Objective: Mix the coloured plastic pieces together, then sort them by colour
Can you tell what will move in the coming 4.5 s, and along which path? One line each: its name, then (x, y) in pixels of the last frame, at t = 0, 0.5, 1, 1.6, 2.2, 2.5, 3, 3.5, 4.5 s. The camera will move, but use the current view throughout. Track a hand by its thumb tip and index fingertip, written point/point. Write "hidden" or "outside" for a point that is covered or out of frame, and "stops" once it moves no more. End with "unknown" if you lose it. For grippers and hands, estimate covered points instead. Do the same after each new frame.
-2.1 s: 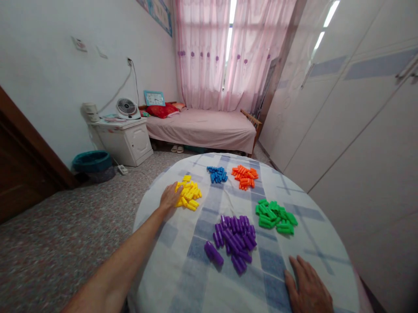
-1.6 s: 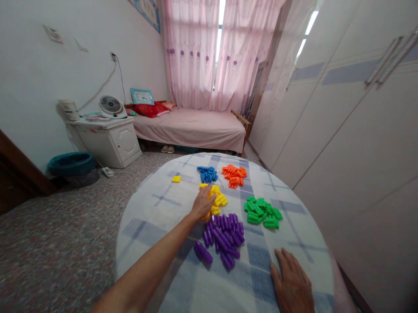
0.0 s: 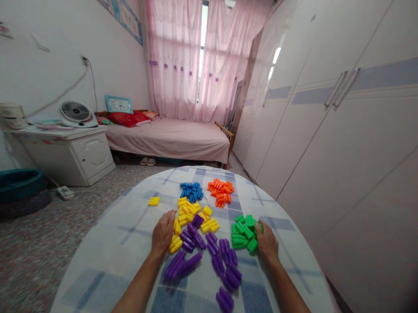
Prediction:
purple plastic pieces: (212, 255) (212, 255) (208, 258) (198, 246) (196, 259) stops
green plastic pieces: (245, 233) (212, 222) (216, 223) (215, 211) (224, 233) stops
orange plastic pieces: (221, 191) (221, 191) (221, 191) (221, 191) (221, 193) (217, 197) (210, 205) (212, 211) (214, 217)
right hand: (257, 225)/(258, 223) (213, 213)/(211, 207) outside/(229, 261) (210, 225)/(207, 217) (225, 180)/(227, 179) (217, 186)/(217, 186) (207, 187)/(203, 186) (201, 186)/(202, 187) (228, 196)/(226, 194)

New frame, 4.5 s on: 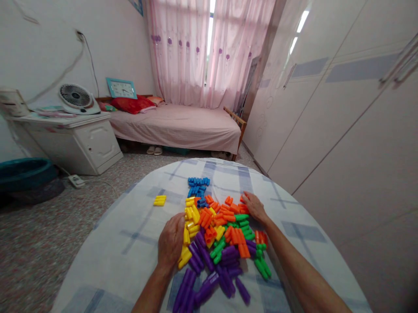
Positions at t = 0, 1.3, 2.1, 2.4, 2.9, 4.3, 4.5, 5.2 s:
yellow plastic pieces: (192, 222) (192, 222) (203, 219) (206, 229) (206, 229) (206, 229) (194, 228) (196, 219)
purple plastic pieces: (209, 270) (209, 270) (209, 270) (209, 270) (209, 270) (209, 270) (217, 272) outside
green plastic pieces: (236, 237) (236, 237) (236, 237) (236, 237) (236, 237) (236, 237) (237, 242) (231, 272)
orange plastic pieces: (226, 218) (223, 227) (223, 227) (223, 227) (223, 227) (223, 227) (232, 231) (226, 225)
blue plastic pieces: (199, 190) (199, 190) (199, 190) (203, 191) (202, 195) (209, 216) stops
left hand: (182, 220)/(186, 216) (176, 216)/(175, 208) (208, 217)/(209, 210) (207, 185)/(203, 178) (211, 187)/(206, 180) (183, 252)/(186, 240) (197, 241)/(192, 226) (214, 237)/(219, 225)
right hand: (244, 196)/(241, 193) (271, 226)/(266, 220) (267, 227)/(263, 221) (267, 227)/(263, 222) (267, 228)/(263, 224) (269, 237)/(261, 226) (259, 239)/(253, 232) (226, 221)/(222, 213)

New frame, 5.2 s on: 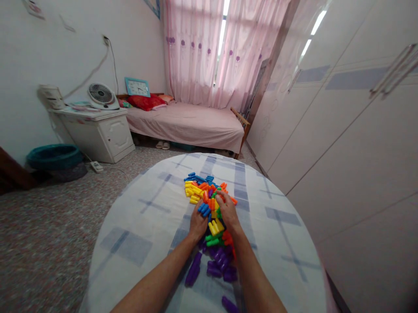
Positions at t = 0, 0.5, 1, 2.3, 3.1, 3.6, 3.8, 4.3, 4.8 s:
yellow plastic pieces: (195, 193) (195, 194) (195, 194) (198, 205) (202, 218) (200, 220) (200, 220) (198, 225) (195, 233)
purple plastic pieces: (216, 262) (217, 263) (219, 252) (211, 227) (213, 240) (212, 237) (212, 237) (210, 244) (210, 248)
green plastic pieces: (217, 233) (214, 228) (214, 223) (221, 220) (223, 221) (219, 220) (219, 220) (219, 223) (221, 233)
orange plastic pieces: (217, 202) (220, 207) (223, 208) (220, 195) (221, 193) (224, 194) (222, 193) (223, 203) (222, 213)
blue plastic pieces: (204, 193) (200, 203) (200, 203) (199, 185) (203, 175) (203, 176) (207, 177) (212, 183) (215, 197)
left hand: (208, 210)/(212, 202) (184, 221)/(188, 215) (206, 270)/(208, 232) (194, 185)/(191, 182) (217, 190)/(219, 188) (191, 173)/(193, 173) (202, 174)/(204, 173) (214, 172)/(217, 176) (212, 215)/(217, 205)
right hand: (216, 196)/(215, 192) (235, 273)/(238, 237) (225, 265)/(236, 232) (235, 193)/(237, 190) (224, 194)/(220, 188) (235, 182)/(232, 180) (224, 178)/(221, 177) (222, 174)/(216, 176) (219, 213)/(217, 199)

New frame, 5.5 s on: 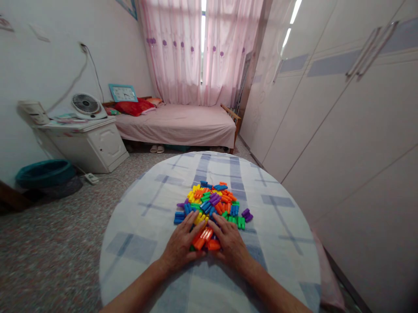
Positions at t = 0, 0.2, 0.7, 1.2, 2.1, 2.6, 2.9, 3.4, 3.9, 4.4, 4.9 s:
yellow plastic pieces: (199, 204) (199, 197) (202, 217) (205, 233) (207, 199) (206, 206) (204, 236) (209, 197) (212, 193) stops
purple plastic pieces: (214, 213) (217, 235) (215, 231) (218, 238) (217, 232) (217, 232) (219, 241) (212, 242) (219, 239) (218, 240) (214, 230)
green plastic pieces: (230, 217) (234, 212) (232, 219) (223, 214) (225, 223) (224, 222) (221, 222) (227, 218) (233, 219) stops
blue plastic pieces: (206, 206) (208, 200) (209, 203) (207, 201) (208, 216) (207, 213) (209, 216) (212, 208) (202, 213) stops
left hand: (204, 254)/(205, 222) (212, 223)/(210, 205) (184, 200)/(183, 194) (202, 198)/(203, 193) (199, 177)/(201, 176) (206, 174)/(210, 177) (209, 207)/(212, 203) (205, 241)/(209, 219) (167, 223)/(166, 211) (203, 235)/(198, 216) (198, 235)/(197, 226)
right hand: (211, 248)/(208, 222) (215, 221)/(212, 205) (245, 205)/(246, 200) (227, 197)/(226, 192) (223, 177)/(220, 176) (216, 175)/(213, 177) (215, 208)/(211, 200) (213, 253)/(208, 224) (245, 212)/(250, 202) (226, 256)/(230, 239) (213, 248)/(211, 231)

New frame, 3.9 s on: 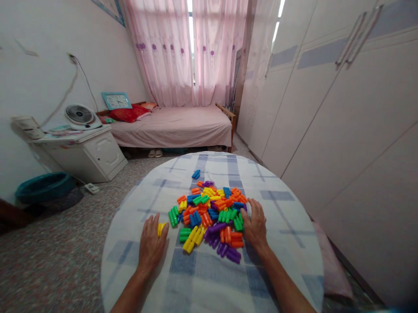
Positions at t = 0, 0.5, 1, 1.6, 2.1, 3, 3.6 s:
yellow plastic pieces: (209, 195) (209, 195) (209, 195) (209, 195) (209, 195) (209, 195) (221, 194)
purple plastic pieces: (219, 240) (219, 241) (214, 231) (217, 235) (218, 228) stops
left hand: (166, 228)/(165, 216) (203, 237)/(197, 218) (198, 237)/(197, 229) (197, 235)/(195, 225) (196, 235)/(195, 225) (187, 225)/(179, 219) (224, 199)/(226, 190)
right hand: (243, 210)/(248, 200) (227, 256)/(230, 239) (213, 249)/(211, 232) (217, 243)/(217, 223) (211, 199)/(213, 188) (250, 203)/(250, 195) (249, 202)/(248, 195)

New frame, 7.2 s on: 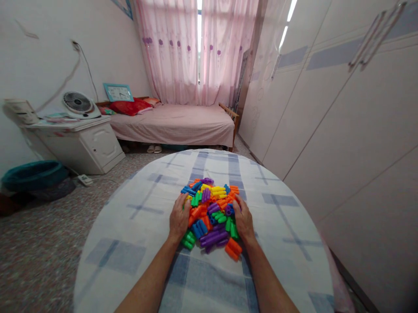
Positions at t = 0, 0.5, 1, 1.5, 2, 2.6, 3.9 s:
purple plastic pieces: (214, 237) (205, 249) (204, 250) (201, 236) (203, 225) (203, 224) (207, 221)
green plastic pieces: (227, 223) (219, 233) (222, 226) (216, 211) (208, 198) (214, 199) (214, 193)
orange plastic pieces: (216, 209) (207, 208) (208, 204) (194, 214) (193, 208) (192, 204) (198, 199)
blue plastic pieces: (199, 224) (195, 241) (191, 254) (185, 246) (182, 262) (185, 260) (201, 211)
left hand: (187, 201)/(189, 194) (185, 200)/(189, 193) (179, 199)/(186, 193) (173, 197)/(186, 194) (176, 198)/(184, 192) (168, 195)/(182, 193) (191, 203)/(196, 202)
right hand: (235, 202)/(234, 195) (199, 201)/(197, 192) (223, 255)/(238, 226) (195, 245)/(204, 217) (202, 194)/(204, 189) (187, 265)/(179, 255) (211, 204)/(208, 203)

